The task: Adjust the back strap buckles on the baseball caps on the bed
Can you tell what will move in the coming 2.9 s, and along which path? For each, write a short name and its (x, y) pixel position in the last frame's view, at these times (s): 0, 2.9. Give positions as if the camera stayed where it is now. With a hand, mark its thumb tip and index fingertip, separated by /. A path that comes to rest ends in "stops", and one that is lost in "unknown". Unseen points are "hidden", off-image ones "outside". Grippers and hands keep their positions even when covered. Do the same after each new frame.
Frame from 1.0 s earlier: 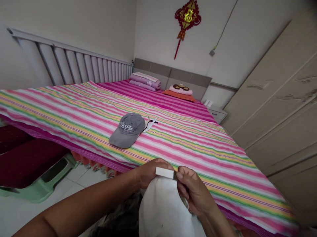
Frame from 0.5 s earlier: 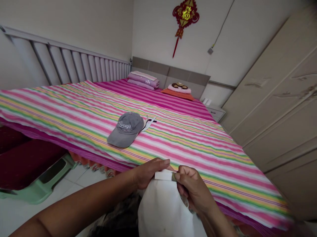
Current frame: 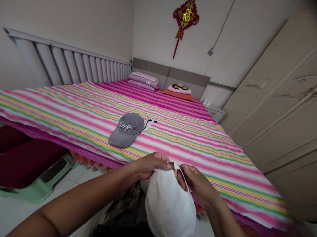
white CK baseball cap: (169, 203) (174, 169)
left hand: (173, 166)/(171, 170) (166, 146)/(183, 152)
right hand: (182, 164)/(181, 182) (186, 197)/(179, 189)

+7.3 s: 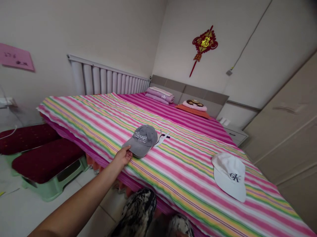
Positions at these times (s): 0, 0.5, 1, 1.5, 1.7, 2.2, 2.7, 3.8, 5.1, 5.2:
gray Always baseball cap: (142, 140) (148, 124) (177, 198) (187, 220) (186, 221) (183, 232) outside outside outside outside
left hand: (130, 147)/(128, 147) (140, 138)/(138, 134) (153, 220)/(162, 204) (161, 187)/(172, 187) (164, 187)/(171, 181) (166, 190)/(174, 186) (172, 193)/(179, 192) (184, 205)/(186, 200) (182, 201)/(181, 195) (182, 199)/(181, 193)

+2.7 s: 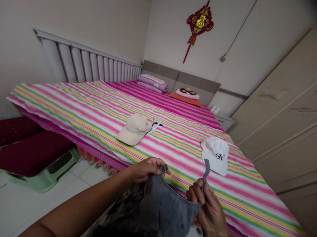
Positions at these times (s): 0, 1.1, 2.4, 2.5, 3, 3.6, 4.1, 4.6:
gray Always baseball cap: (167, 209) (160, 217) (158, 218) (158, 216) stops
left hand: (162, 172)/(168, 171) (172, 180)/(174, 177) (170, 178)/(170, 173) stops
right hand: (205, 183)/(200, 184) (184, 183)/(181, 188) (176, 181)/(174, 188) (177, 179)/(175, 185) (176, 181)/(175, 185) (174, 179)/(173, 185) (175, 178)/(174, 182) (179, 178)/(174, 180)

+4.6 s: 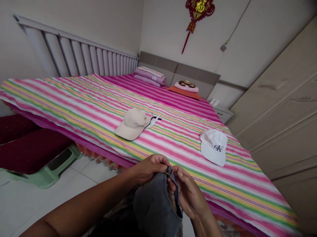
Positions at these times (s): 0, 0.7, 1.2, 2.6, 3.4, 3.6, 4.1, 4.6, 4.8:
gray Always baseball cap: (157, 207) (155, 207) (154, 208) (159, 209) (165, 216) (166, 218) stops
left hand: (169, 169)/(168, 166) (169, 171)/(169, 169) (168, 172)/(169, 170) (169, 173)/(169, 173) (175, 181)/(175, 180) (177, 183)/(176, 183) (178, 183)/(179, 184) (178, 186)/(179, 184) (176, 186)/(180, 185)
right hand: (177, 171)/(173, 173) (172, 172)/(172, 175) (171, 176)/(172, 179) (174, 173)/(175, 173) (178, 180)/(180, 182) (183, 178)/(180, 175) (190, 172)/(187, 177) (183, 176)/(182, 181) (187, 175)/(186, 181)

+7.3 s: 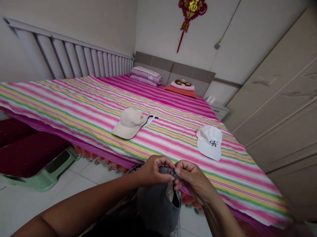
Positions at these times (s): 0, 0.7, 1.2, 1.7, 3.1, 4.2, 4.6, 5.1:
gray Always baseball cap: (159, 204) (157, 204) (157, 200) (157, 198) (157, 206) (154, 205) stops
left hand: (174, 179)/(174, 170) (172, 180)/(171, 169) (169, 170)/(172, 165) (162, 165)/(167, 163) (168, 182)/(167, 169) (169, 184)/(169, 171) (168, 176)/(171, 168) (168, 171)/(168, 164)
right hand: (175, 169)/(178, 173) (172, 171)/(175, 173) (166, 174)/(167, 165) (170, 170)/(171, 171) (171, 172)/(172, 177) (169, 170)/(170, 177) (165, 176)/(170, 162) (168, 175)/(167, 166)

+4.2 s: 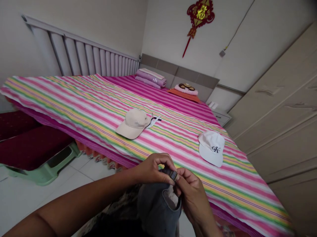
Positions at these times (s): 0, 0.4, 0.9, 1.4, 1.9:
gray Always baseball cap: (159, 205) (159, 205) (160, 204) (160, 204) (164, 196)
left hand: (174, 186)/(174, 173) (173, 178)/(176, 170) (173, 174)/(173, 166) (173, 170)/(172, 164) (166, 161)/(170, 165)
right hand: (175, 172)/(175, 179) (170, 178)/(175, 165) (173, 178)/(172, 168) (172, 176)/(171, 169) (183, 169)/(181, 182)

